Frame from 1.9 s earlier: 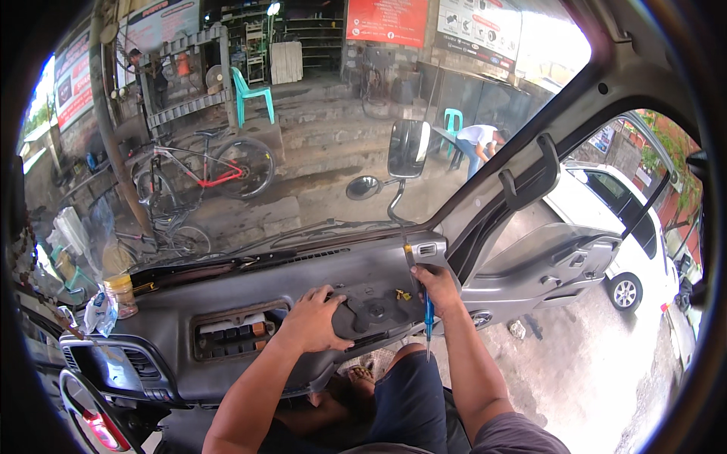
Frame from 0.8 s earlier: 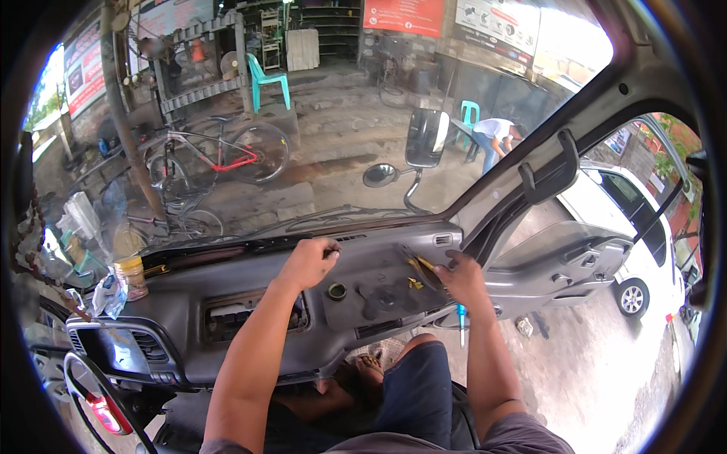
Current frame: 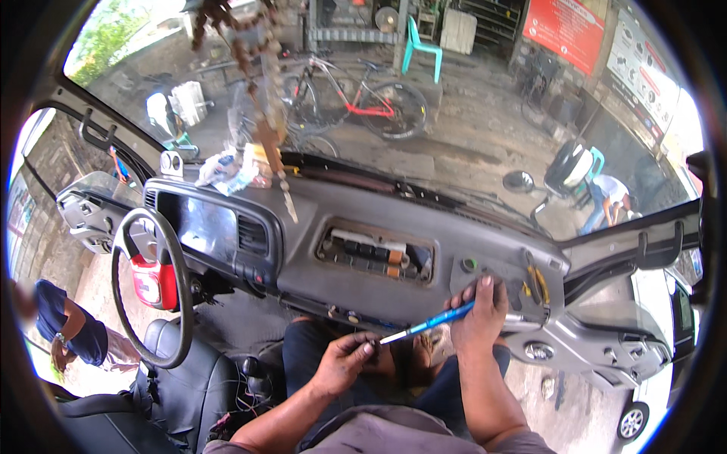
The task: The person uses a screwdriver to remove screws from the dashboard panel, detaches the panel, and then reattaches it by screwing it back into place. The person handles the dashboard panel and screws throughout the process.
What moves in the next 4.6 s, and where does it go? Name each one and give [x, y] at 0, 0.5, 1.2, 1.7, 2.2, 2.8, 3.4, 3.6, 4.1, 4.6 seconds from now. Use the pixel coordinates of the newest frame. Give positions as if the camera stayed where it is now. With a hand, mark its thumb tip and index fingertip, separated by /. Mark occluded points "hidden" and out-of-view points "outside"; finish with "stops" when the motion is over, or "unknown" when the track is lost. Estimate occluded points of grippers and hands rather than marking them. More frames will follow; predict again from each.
blue-handled screwdriver: [443, 318] [444, 329] [391, 237] [363, 225] [353, 224] [346, 210] [328, 215] [327, 218] [329, 214] [325, 211]
small metal screw: [375, 342] [373, 352] [336, 244] hidden hidden hidden hidden hidden hidden hidden
left hand: [370, 346]/[379, 341] [369, 355]/[379, 346] [334, 252]/[338, 237] [331, 245]/[332, 234] [323, 236]/[325, 233] [327, 238]/[325, 227] [335, 224]/[325, 215] [332, 229]/[322, 219] [331, 225]/[329, 216] [331, 221]/[322, 214]
right hand: [487, 276]/[480, 283] [489, 291]/[485, 292] [392, 241]/[408, 227] [359, 228]/[371, 214] [352, 227]/[362, 214] [345, 218]/[350, 203] [324, 203]/[324, 186] [320, 205]/[325, 191] [318, 202]/[330, 192] [311, 190]/[326, 184]

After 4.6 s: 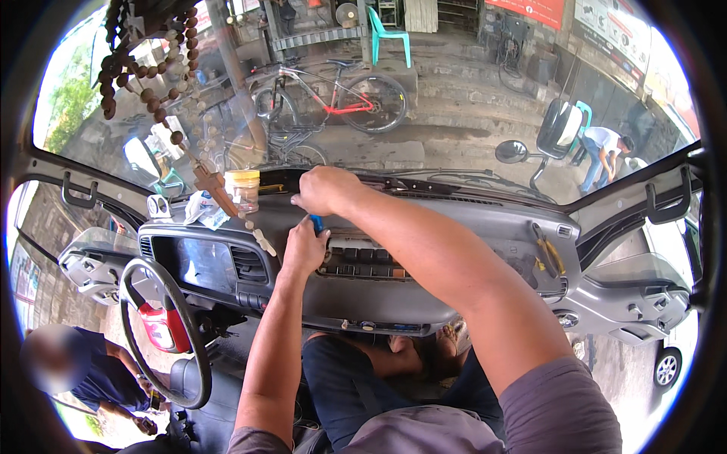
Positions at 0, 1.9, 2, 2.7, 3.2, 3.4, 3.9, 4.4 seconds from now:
right hand: [298, 206]/[313, 196] [307, 209]/[314, 196] [297, 212]/[304, 201] [311, 210]/[314, 199] [322, 216]/[312, 205] [318, 211]/[325, 200] [316, 218]/[311, 213] [320, 208]/[318, 189]

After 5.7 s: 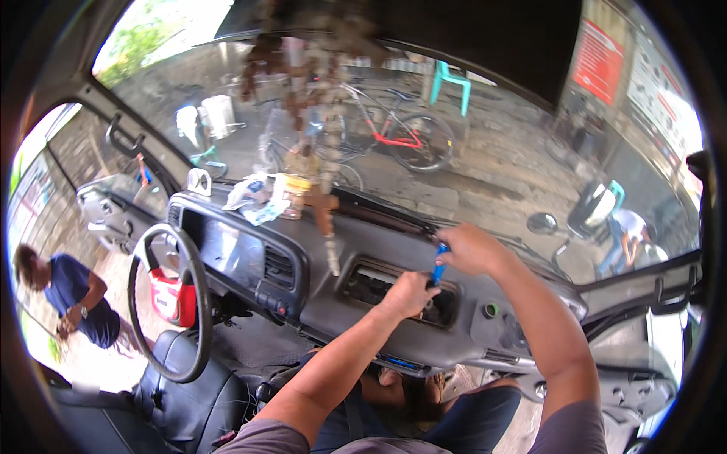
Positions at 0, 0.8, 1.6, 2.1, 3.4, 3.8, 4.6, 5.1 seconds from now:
blue-handled screwdriver: [438, 268] [440, 270] [440, 278] [433, 281] [372, 375] [412, 353] [493, 299] [507, 283]
black tape roll with green core: [490, 310] [490, 310] [490, 310] [490, 310] [490, 310] [490, 310] [500, 300] [506, 294]
left hand: [438, 289]/[428, 284] [437, 291]/[432, 289] [438, 293]/[436, 290] [438, 293]/[434, 290] [380, 393]/[376, 388] [415, 374]/[408, 366] [484, 314]/[474, 300] [499, 290]/[495, 268]
right hand: [433, 262]/[443, 246] [433, 258]/[442, 251] [441, 272]/[449, 257] [432, 276]/[440, 250] [551, 327]/[555, 306] [531, 336]/[533, 329] [526, 335]/[534, 326] [531, 330]/[533, 321]

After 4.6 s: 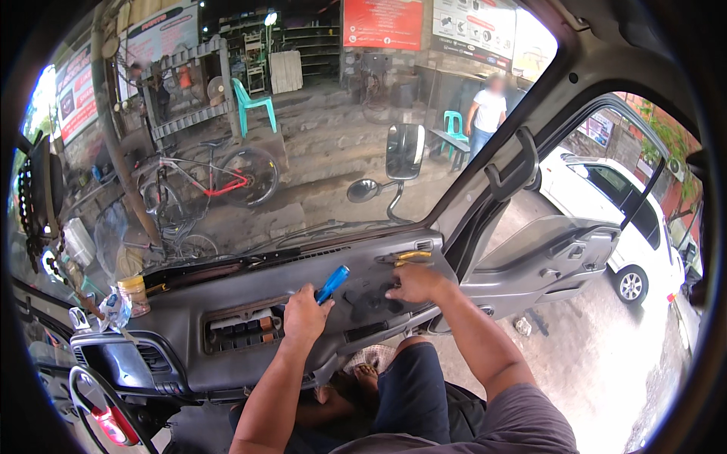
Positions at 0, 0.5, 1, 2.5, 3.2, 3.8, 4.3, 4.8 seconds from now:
blue-handled screwdriver: [331, 286] [335, 266] [265, 385] [268, 421] [264, 421] [265, 421] [284, 391] [325, 361]
grey dashboard cover panel with X-shaped mount: [373, 302] [373, 302] [373, 302] [257, 324] [251, 326] stops
left hand: [330, 303]/[314, 297] [330, 276]/[315, 260] [274, 388]/[257, 370] [273, 427]/[264, 433] [270, 428]/[260, 434] [272, 430]/[262, 435] [295, 409]/[276, 392] [106, 435]/[111, 433]
right hand: [391, 295]/[397, 282] [396, 287]/[394, 278] [387, 284]/[382, 255] [281, 322]/[264, 291] [220, 355]/[220, 354] [322, 270]/[320, 260] [278, 362]/[273, 354] [297, 335]/[293, 333]

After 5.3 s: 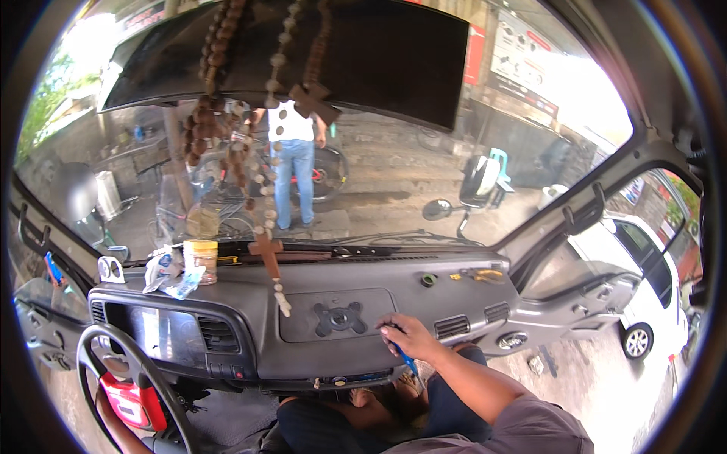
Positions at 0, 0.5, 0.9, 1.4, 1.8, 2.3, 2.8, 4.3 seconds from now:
right hand: [382, 329]/[376, 328] [378, 333]/[375, 328] [378, 335]/[375, 328] [378, 335]/[375, 329] [378, 335]/[375, 329] [378, 335]/[375, 329] [379, 335]/[376, 328] [473, 289]/[478, 277]

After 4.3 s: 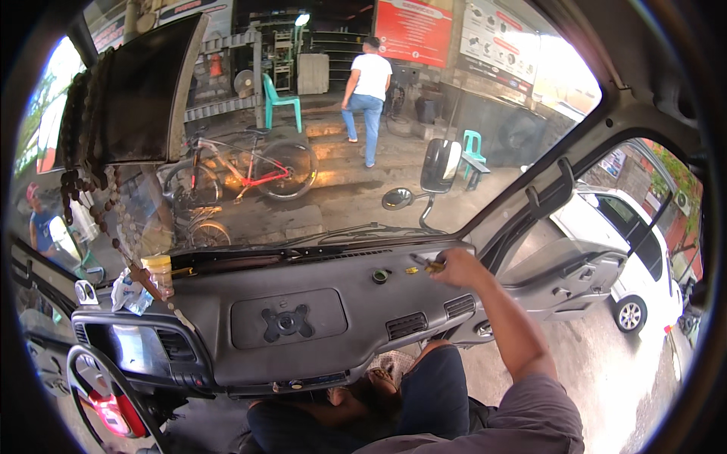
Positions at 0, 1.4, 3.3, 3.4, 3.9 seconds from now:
blue-handled screwdriver: hidden outside [253, 435] [256, 428] [235, 426]
yellow-handled pliers: [429, 264] outside [279, 451] [280, 444] [254, 438]
black tape roll with green core: [381, 276] hidden [452, 267] [475, 277] [519, 323]
right hand: [432, 282]/[439, 269] [395, 265]/[395, 262] [459, 250]/[449, 254] [480, 261]/[473, 262] [523, 311]/[519, 306]

